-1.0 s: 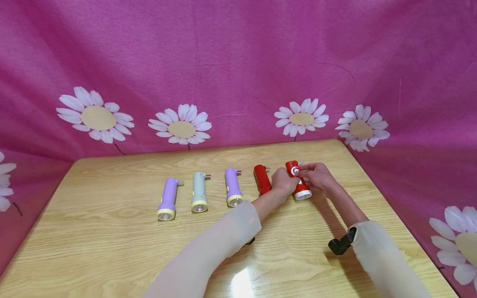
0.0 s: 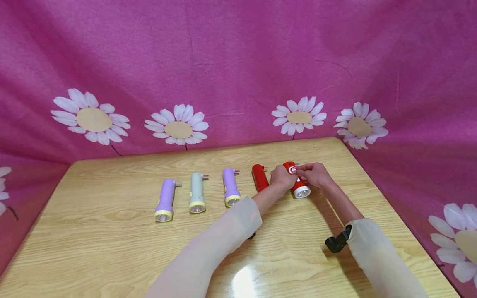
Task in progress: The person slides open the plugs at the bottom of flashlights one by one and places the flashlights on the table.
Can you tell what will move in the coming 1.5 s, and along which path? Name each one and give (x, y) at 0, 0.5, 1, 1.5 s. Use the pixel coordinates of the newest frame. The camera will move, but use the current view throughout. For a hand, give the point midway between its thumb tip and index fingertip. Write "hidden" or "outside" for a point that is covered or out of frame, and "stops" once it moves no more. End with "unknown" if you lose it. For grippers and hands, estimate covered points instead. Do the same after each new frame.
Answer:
left hand: (293, 175) (293, 175) (292, 174) (282, 161)

